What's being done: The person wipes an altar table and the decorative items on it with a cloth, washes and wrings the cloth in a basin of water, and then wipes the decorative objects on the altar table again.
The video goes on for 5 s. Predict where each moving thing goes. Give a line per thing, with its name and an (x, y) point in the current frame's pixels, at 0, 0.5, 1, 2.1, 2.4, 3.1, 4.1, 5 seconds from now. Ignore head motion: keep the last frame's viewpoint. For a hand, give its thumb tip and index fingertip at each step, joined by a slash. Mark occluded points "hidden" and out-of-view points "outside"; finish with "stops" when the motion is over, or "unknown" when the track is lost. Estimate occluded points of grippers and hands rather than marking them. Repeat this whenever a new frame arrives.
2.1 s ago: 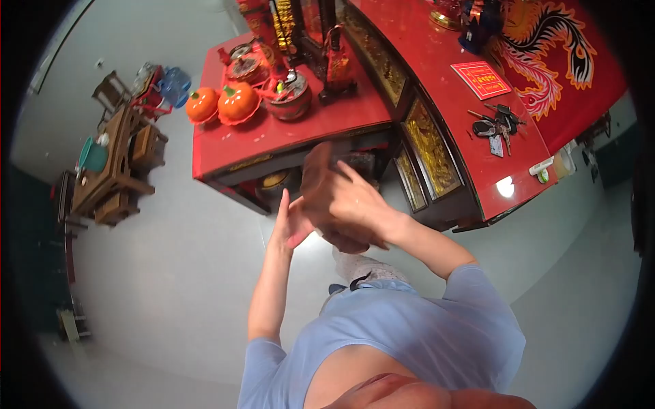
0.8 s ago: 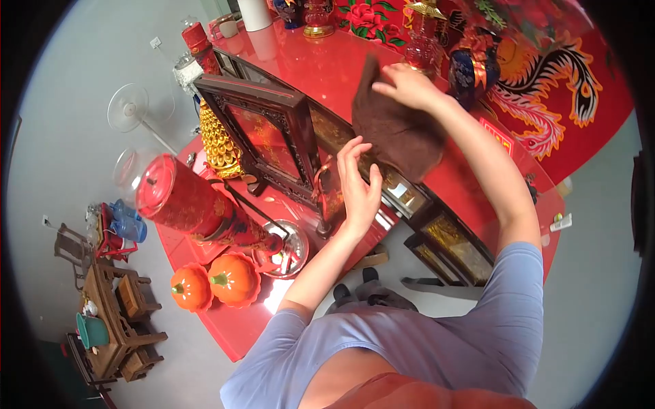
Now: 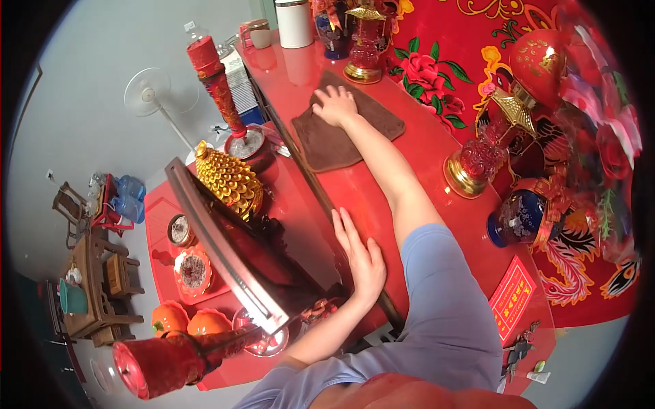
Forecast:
brown cloth: (343, 128) (380, 114) (390, 149) (367, 180) (367, 180) (376, 138) (418, 244) (433, 287)
left hand: (372, 238)/(342, 210) (369, 239)/(363, 208) (370, 241)/(367, 217) (369, 241)/(373, 220) (371, 240)/(373, 219) (372, 241)/(368, 218) (430, 227)/(427, 198) (505, 131)/(483, 119)
right hand: (314, 107)/(317, 89) (365, 88)/(382, 77) (379, 125)/(400, 110) (350, 57)/(376, 45) (348, 56)/(378, 51) (360, 116)/(378, 97) (400, 226)/(424, 196) (394, 263)/(406, 221)

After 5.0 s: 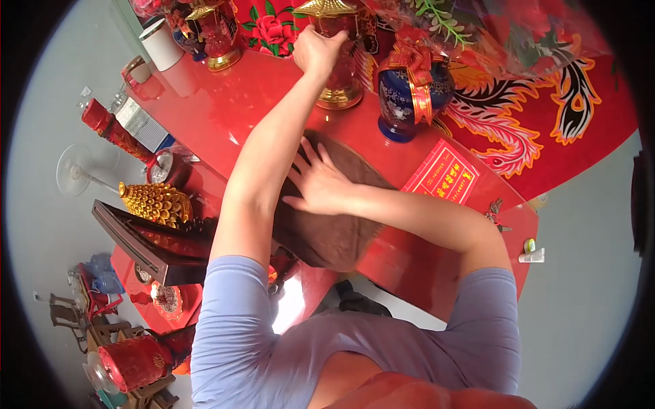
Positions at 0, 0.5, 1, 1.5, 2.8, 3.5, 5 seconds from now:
brown cloth: (327, 204) (303, 118) (319, 137) (318, 148) (332, 92) (319, 93) (267, 131)
red and gold lantern lamp: (336, 51) (305, 24) (288, 44) (291, 46) (267, 52) (267, 57) (250, 42)
left hand: (345, 36)/(320, 38) (314, 0)/(290, 1) (294, 23)/(273, 27) (300, 28)/(275, 32) (275, 36)/(259, 37) (274, 39)/(258, 32) (253, 113)/(259, 119)
right hand: (289, 200)/(282, 159) (286, 95)/(308, 68) (321, 115)/(346, 95) (337, 98)/(345, 95) (311, 63)/(317, 61) (301, 69)/(286, 57) (267, 92)/(251, 76)

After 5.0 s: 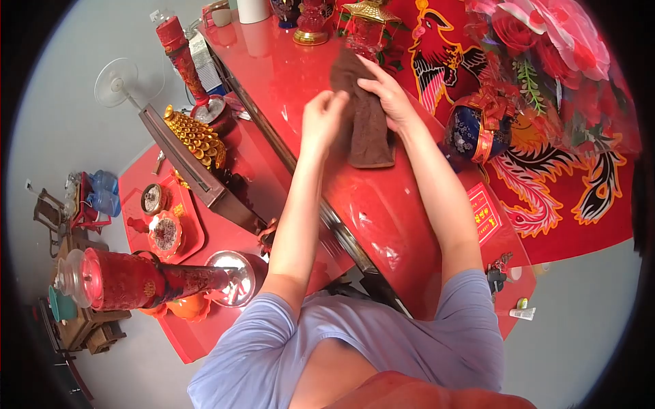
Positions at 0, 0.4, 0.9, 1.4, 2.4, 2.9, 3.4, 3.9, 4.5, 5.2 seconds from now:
brown cloth: (362, 112) (313, 79) (336, 58) (325, 65) (306, 80) (329, 111) (348, 113) (367, 132) (410, 110) (377, 80)
red and gold lantern lamp: (365, 33) (365, 46) (363, 44) (363, 46) (363, 49) (364, 47) (364, 41) (358, 41) (363, 41) (368, 38)
left hand: (345, 93)/(344, 101) (275, 55)/(287, 44) (340, 19)/(355, 32) (365, 27)/(371, 40) (327, 59)/(329, 68) (375, 99)/(350, 79) (381, 102)/(382, 85) (355, 99)/(368, 96) (345, 80)/(326, 68) (363, 77)/(342, 66)
right hand: (364, 81)/(352, 61) (359, 59)/(381, 49) (349, 41)/(361, 40) (347, 41)/(367, 48) (346, 41)/(372, 41) (346, 40)/(369, 43) (352, 34)/(364, 46) (403, 113)/(399, 114) (382, 105)/(394, 83) (359, 75)/(361, 61)

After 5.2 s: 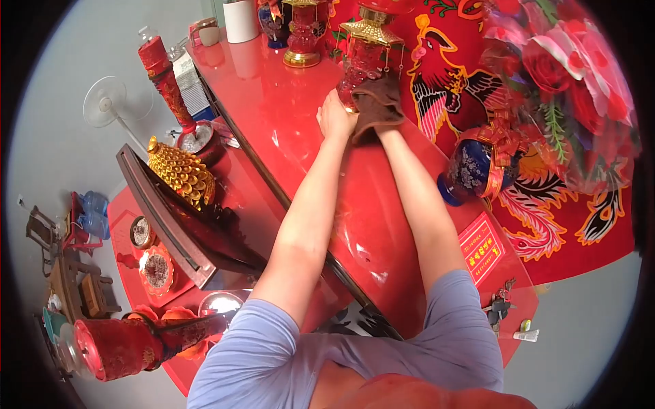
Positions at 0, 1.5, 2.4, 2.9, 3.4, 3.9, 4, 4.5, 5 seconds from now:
brown cloth: (375, 106) (345, 176) (337, 99) (338, 104) (351, 95) (337, 94) (332, 93) (336, 91) (332, 86)
red and gold lantern lamp: (365, 61) (360, 69) (363, 71) (363, 73) (369, 62) (369, 67) (369, 68) stops
left hand: (360, 104)/(337, 92) (334, 140)/(345, 122) (344, 60)/(358, 68) (338, 60)/(345, 69) (344, 79)/(348, 86) (329, 58)/(342, 60) (332, 55)/(351, 59) (340, 52)/(350, 57) (340, 48)/(350, 56)
right hand: (355, 102)/(357, 86) (352, 138)/(341, 132) (357, 51)/(375, 45) (355, 52)/(375, 47) (354, 53)/(371, 48) (357, 51)/(374, 47) (356, 54)/(371, 50) stops

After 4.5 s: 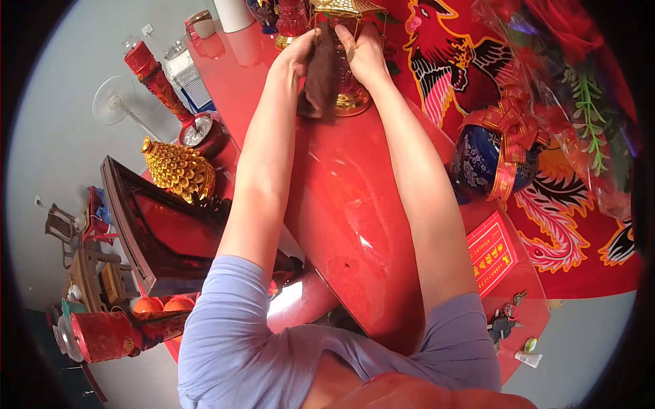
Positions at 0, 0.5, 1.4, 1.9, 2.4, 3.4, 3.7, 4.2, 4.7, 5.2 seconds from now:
brown cloth: (321, 74) (320, 69) (374, 110) (407, 89) (391, 38) (378, 91) (381, 84) (419, 100) (406, 9) (402, 13)
red and gold lantern lamp: (348, 46) (345, 45) (338, 37) (344, 38) (346, 38) (347, 27) (347, 28) (347, 30) (344, 31) (342, 32)
left hand: (322, 31)/(335, 34) (324, 26)/(337, 34) (363, 127)/(365, 105) (360, 70)/(324, 43) (363, 72)/(331, 52) (341, 61)/(329, 53) (349, 71)/(328, 53) (363, 72)/(329, 52) (364, 72)/(331, 49) (362, 38)/(336, 22)
right hand: (337, 27)/(352, 23) (338, 27)/(353, 25) (356, 126)/(348, 117) (395, 83)/(391, 75) (376, 37)/(368, 34) (349, 76)/(356, 63) (360, 73)/(362, 65) (437, 87)/(427, 74) outside (381, 21)/(381, 21)

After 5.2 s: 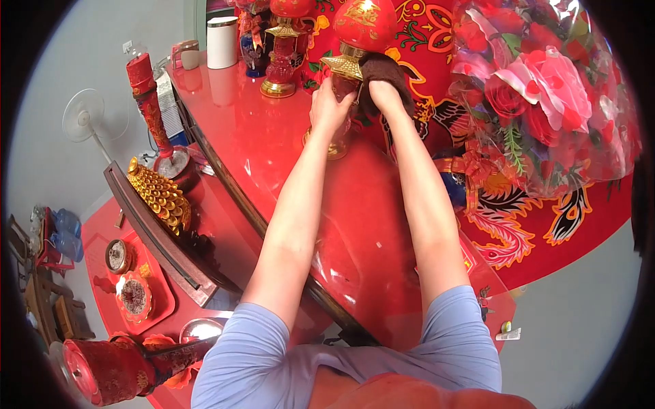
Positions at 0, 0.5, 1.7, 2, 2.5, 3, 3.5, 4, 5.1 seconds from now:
brown cloth: (385, 78) (374, 102) (316, 209) (273, 149) (321, 76) (318, 72) (309, 62) (314, 59) (347, 184)
red and gold lantern lamp: (341, 90) (342, 83) (347, 93) (343, 95) (340, 95) (340, 96) (339, 94) (339, 93) (354, 94)
left hand: (353, 96)/(332, 80) (348, 94)/(332, 81) (328, 185)/(325, 160) (308, 102)/(291, 81) (347, 72)/(344, 60) (333, 85)/(332, 68) (312, 75)/(330, 53) (316, 72)/(329, 56) (347, 114)/(349, 105)
right hand: (369, 83)/(367, 83) (343, 89)/(354, 82) (326, 156)/(339, 159) (344, 115)/(367, 104) (326, 93)/(355, 79) (327, 96)/(355, 84) (322, 97)/(361, 78) (324, 97)/(362, 78) (368, 140)/(355, 139)

